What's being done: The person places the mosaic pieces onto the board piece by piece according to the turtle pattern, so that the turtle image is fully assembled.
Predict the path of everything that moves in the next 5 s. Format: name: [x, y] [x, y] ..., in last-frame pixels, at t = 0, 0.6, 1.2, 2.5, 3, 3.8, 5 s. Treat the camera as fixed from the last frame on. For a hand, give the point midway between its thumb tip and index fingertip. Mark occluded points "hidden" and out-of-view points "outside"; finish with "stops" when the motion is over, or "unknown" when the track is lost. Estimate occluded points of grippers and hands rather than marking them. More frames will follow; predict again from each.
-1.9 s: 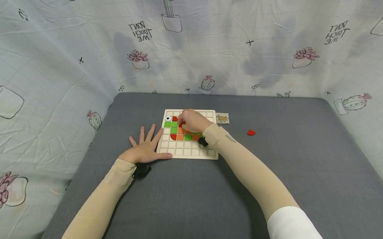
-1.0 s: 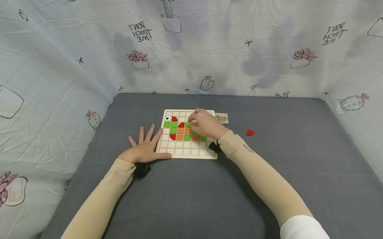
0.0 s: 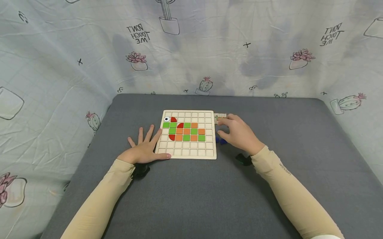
red quarter-circle mosaic piece: hidden hidden [250, 132] [248, 134] [248, 134] [228, 127] [200, 124]
right hand: [217, 130] [233, 131] [244, 131] [244, 137] [244, 138] [223, 132] [197, 127]

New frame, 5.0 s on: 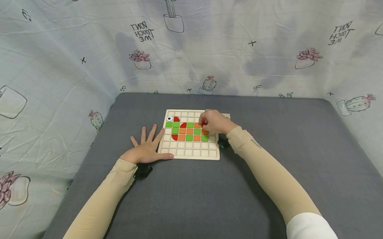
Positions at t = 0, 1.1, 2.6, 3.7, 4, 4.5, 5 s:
blue semicircle mosaic piece: hidden hidden [221, 140] [221, 140] [222, 139] [223, 138] [216, 130]
right hand: [200, 127] [206, 125] [220, 140] [219, 142] [221, 141] [221, 141] [212, 132]

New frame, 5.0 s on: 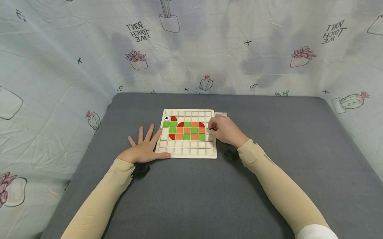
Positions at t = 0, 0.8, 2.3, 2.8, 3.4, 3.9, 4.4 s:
right hand: [209, 131] [207, 131] [226, 136] [224, 143] [224, 145] [224, 146] [219, 145]

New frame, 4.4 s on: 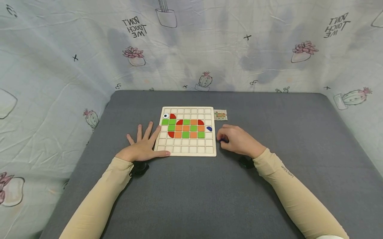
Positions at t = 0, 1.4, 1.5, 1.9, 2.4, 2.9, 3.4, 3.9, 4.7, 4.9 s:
blue semicircle mosaic piece: [224, 139] [176, 141] stops
right hand: [218, 143] [173, 143] [173, 144] [173, 144] [173, 144] [187, 136] [209, 134] [226, 132] [225, 140] [225, 141]

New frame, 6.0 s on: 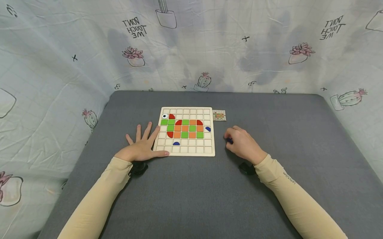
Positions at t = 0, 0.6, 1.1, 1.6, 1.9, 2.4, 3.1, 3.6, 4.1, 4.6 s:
blue semicircle mosaic piece: [229, 140] [230, 141] [223, 139] [199, 138] [193, 140] [192, 142] stops
right hand: [226, 142] [226, 143] [219, 141] [196, 141] [189, 142] [188, 144] [188, 144] [191, 131] [211, 114] [225, 105]

